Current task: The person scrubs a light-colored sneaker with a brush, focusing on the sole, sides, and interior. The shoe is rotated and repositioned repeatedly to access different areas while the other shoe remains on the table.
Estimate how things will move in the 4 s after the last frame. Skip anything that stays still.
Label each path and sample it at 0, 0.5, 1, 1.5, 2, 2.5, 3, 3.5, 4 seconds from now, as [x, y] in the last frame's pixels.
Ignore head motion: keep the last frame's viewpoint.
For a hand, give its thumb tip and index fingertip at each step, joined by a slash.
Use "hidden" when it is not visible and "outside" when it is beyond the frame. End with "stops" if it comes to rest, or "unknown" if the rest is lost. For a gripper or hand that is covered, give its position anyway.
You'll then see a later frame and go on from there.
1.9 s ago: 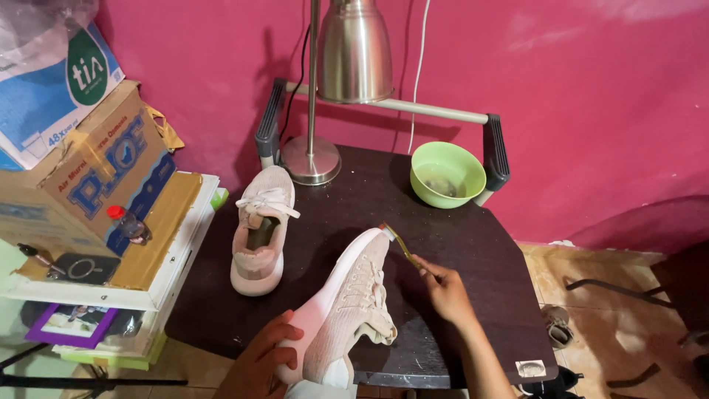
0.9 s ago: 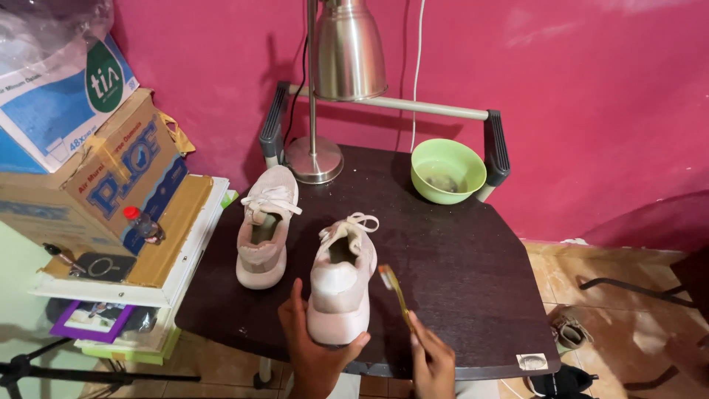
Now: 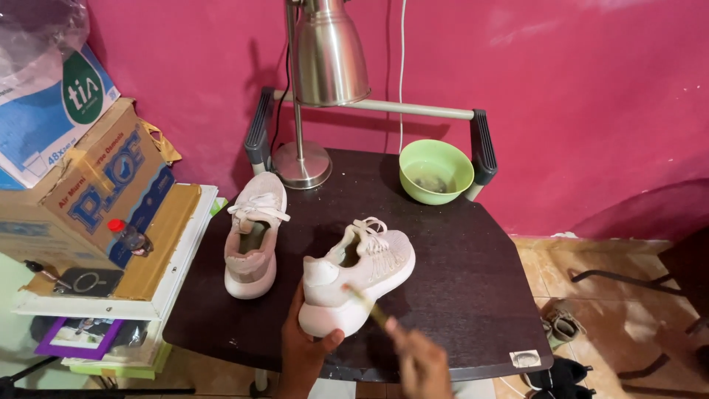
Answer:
pale pink sneaker: [354, 275] [343, 271] [328, 282] [322, 308] [322, 310] [326, 311] stops
yellow toothbrush: [377, 315] [371, 320] [370, 326] [395, 302] [407, 288] [397, 288] [396, 291] [394, 295] [380, 316]
left hand: [339, 329]/[307, 278] [318, 327]/[291, 284] [291, 334]/[277, 297] [279, 365]/[264, 299] [279, 370]/[269, 301] [306, 372]/[271, 305] [352, 335]/[344, 272] [340, 323]/[350, 287] [345, 329]/[347, 283]
right hand: [401, 342]/[393, 320] [402, 345]/[391, 324] [404, 345]/[389, 325] [420, 327]/[408, 305] [418, 322]/[404, 299] [411, 321]/[400, 297] [413, 324]/[400, 298] [409, 325]/[397, 296] [411, 345]/[395, 313]

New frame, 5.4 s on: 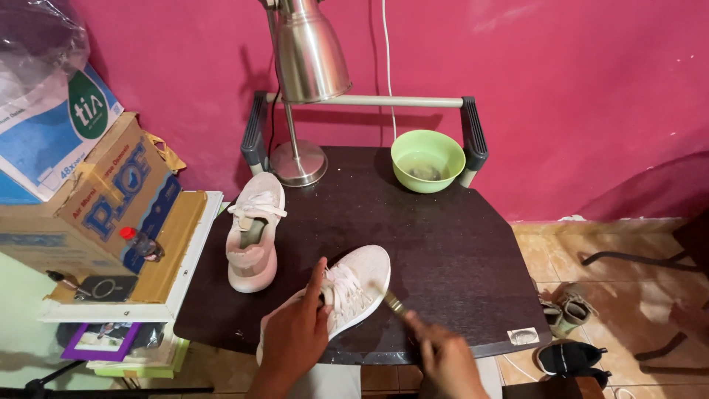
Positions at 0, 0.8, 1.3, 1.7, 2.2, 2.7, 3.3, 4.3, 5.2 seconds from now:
pale pink sneaker: [330, 301] [345, 276] [335, 285] [334, 289] [334, 289] [338, 283] [347, 271] [350, 264] [346, 278]
yellow toothbrush: [400, 310] [454, 330] [430, 335] [432, 263] [436, 244] [435, 267] [385, 313] [378, 327] [344, 317]
left hand: [323, 309]/[322, 261] [322, 320]/[312, 303] [342, 333]/[328, 310] [245, 285]/[286, 325] [262, 264]/[298, 312] [352, 334]/[327, 287] [353, 335]/[315, 285] [348, 330]/[327, 283] [338, 342]/[305, 278]
right hand: [425, 340]/[410, 314] [456, 362]/[463, 328] [441, 363]/[441, 384] [510, 297]/[456, 318] [503, 263]/[448, 295] [450, 295]/[430, 315] [410, 339]/[391, 323] [412, 380]/[389, 332] [379, 337]/[361, 318]

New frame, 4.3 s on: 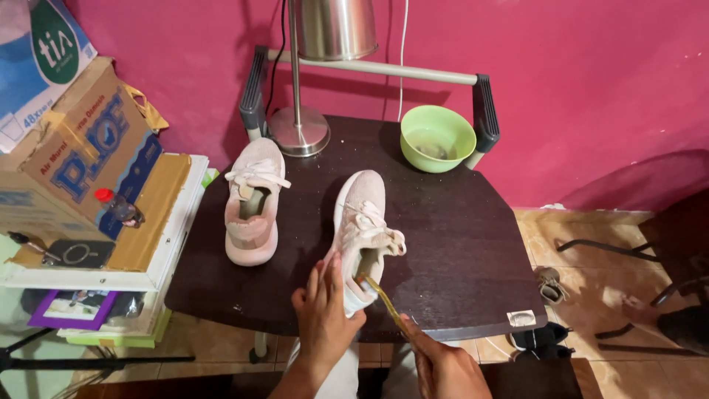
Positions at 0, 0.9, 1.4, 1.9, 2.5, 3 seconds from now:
pale pink sneaker: [361, 242] [357, 255] [361, 256] [361, 265] [362, 262] [369, 261]
yellow toothbrush: [389, 307] [352, 295] [375, 290] [391, 262] [384, 276] [434, 257]
left hand: [354, 308]/[336, 260] [343, 320]/[312, 254] [344, 321]/[317, 254] [359, 328]/[322, 257] [359, 327]/[324, 257] [359, 323]/[340, 251]
right hand: [423, 360]/[400, 312] [388, 317]/[370, 297] [393, 314]/[377, 295] [428, 297]/[410, 276] [433, 302]/[414, 277] [450, 296]/[449, 273]

